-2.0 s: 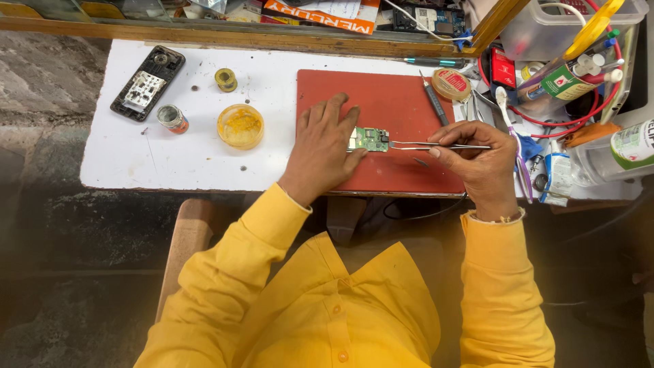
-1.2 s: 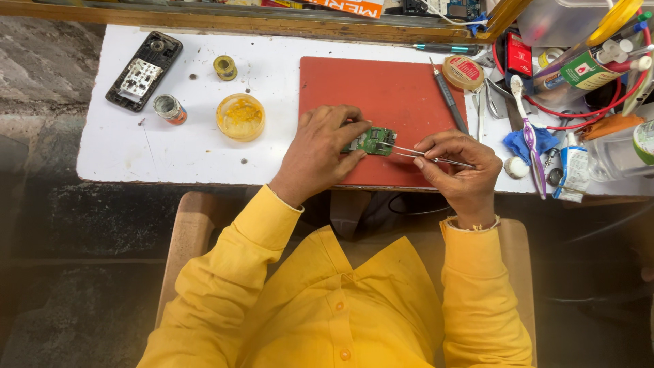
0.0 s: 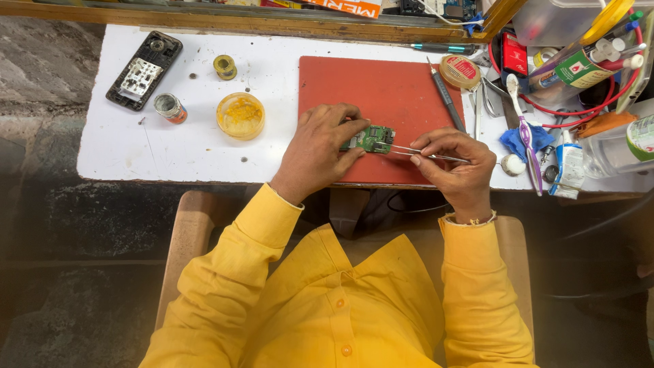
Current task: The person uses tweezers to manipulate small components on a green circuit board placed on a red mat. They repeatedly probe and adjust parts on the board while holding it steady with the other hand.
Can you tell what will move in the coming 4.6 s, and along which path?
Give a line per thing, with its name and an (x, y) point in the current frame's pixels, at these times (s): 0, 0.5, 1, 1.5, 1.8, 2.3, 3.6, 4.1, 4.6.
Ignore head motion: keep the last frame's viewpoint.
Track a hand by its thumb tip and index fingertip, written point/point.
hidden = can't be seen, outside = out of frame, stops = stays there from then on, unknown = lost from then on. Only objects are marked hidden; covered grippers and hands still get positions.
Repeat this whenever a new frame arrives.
metal tweezers: (423, 153) (424, 154) (421, 154) (420, 154) (419, 154) (420, 156) (421, 157) (432, 155) (442, 154)
left hand: (362, 155)/(366, 126) (362, 156)/(366, 126) (362, 154)/(363, 132) (362, 155)/(359, 143) (361, 155)/(360, 146) (362, 153)/(365, 117) (368, 147)/(365, 130) (367, 150)/(364, 130) (365, 170)/(368, 133)
right hand: (414, 155)/(424, 148) (412, 153)/(423, 148) (411, 155)/(419, 150) (412, 157)/(421, 152) (412, 158)/(420, 153) (412, 161)/(420, 156) (416, 160)/(424, 156) (425, 156)/(437, 153) (437, 154)/(448, 152)

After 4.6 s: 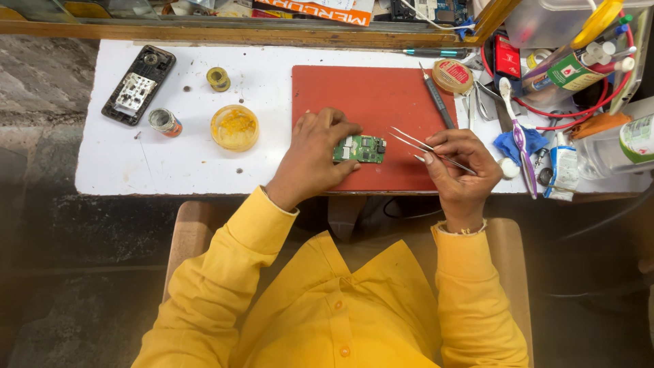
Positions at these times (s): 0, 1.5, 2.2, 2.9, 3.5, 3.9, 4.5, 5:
metal tweezers: (433, 152) (436, 182) (389, 182) (385, 178) (384, 180) (385, 180) (398, 177) (395, 174)
left hand: (357, 168)/(359, 132) (358, 156)/(361, 131) (356, 154)/(360, 127) (354, 156)/(358, 130) (355, 155)/(357, 130) (354, 156)/(358, 131) (353, 157)/(357, 150) (352, 156)/(359, 147)
right hand: (428, 152)/(439, 150) (432, 184)/(428, 177) (373, 175)/(382, 165) (370, 172)/(378, 159) (370, 172)/(377, 162) (371, 172)/(378, 161) (382, 166)/(389, 158) (379, 162)/(386, 155)

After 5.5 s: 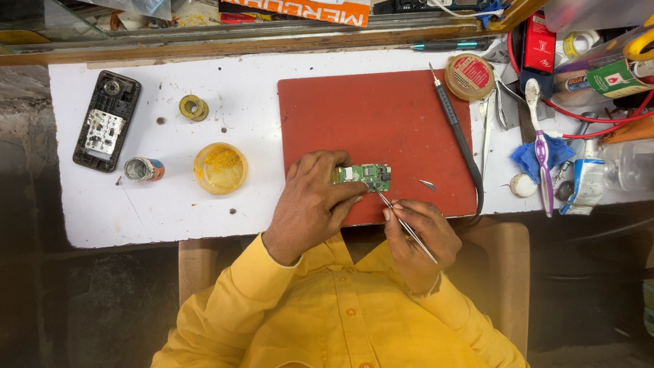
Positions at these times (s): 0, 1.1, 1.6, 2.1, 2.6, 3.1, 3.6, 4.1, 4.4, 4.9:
left hand: (357, 199)/(363, 189) (358, 200)/(359, 177) (357, 200)/(358, 174) (357, 200)/(362, 186) (355, 200)/(363, 190) (356, 200)/(363, 191) (354, 200)/(364, 190) (354, 200)/(364, 189) (361, 193)/(359, 185) (360, 195)/(365, 188)
right hand: (388, 207)/(397, 203) (393, 204)/(401, 199) (389, 204)/(399, 199) (388, 202)/(396, 197) (384, 192)/(392, 185) (386, 188)/(395, 180) (384, 192)/(393, 184) (390, 200)/(399, 195) (395, 204)/(403, 198) (380, 212)/(391, 210)

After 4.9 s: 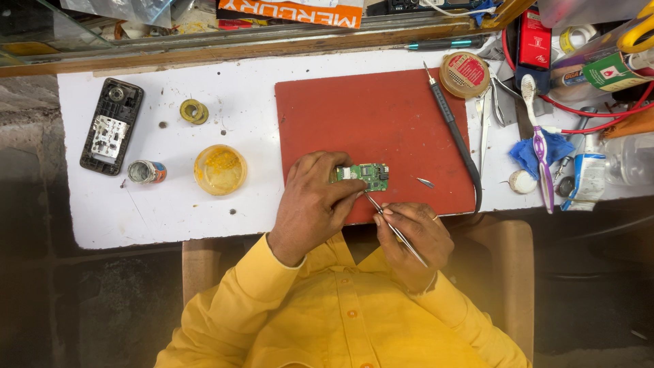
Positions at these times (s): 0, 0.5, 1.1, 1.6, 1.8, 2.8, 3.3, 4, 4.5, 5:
left hand: (357, 194)/(362, 187) (353, 196)/(365, 186) (351, 196)/(364, 186) (351, 197)/(364, 186) (352, 197)/(365, 186) (357, 196)/(359, 176) (356, 188)/(351, 186) stops
right hand: (377, 211)/(387, 208) (377, 209)/(387, 206) (385, 204)/(393, 203) (385, 204)/(392, 201) (384, 203)/(392, 202) (382, 202)/(391, 201) (381, 199)/(390, 195) (383, 204)/(393, 202) stops

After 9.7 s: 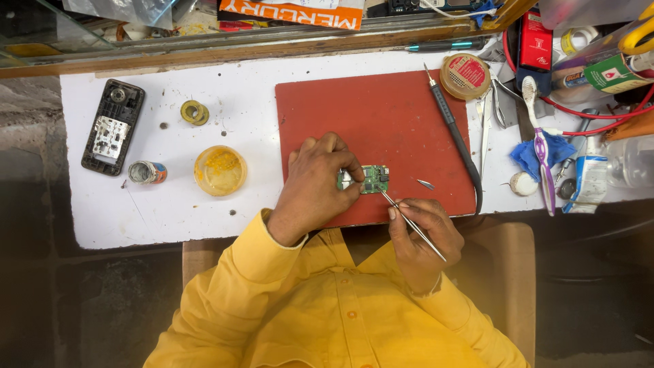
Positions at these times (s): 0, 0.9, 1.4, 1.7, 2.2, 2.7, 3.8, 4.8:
left hand: (357, 190)/(356, 182) (355, 201)/(359, 166) stops
right hand: (391, 198)/(401, 195) (395, 212)/(408, 211) (394, 209)/(409, 209) (394, 209)/(407, 207) (391, 209)/(403, 208) stops

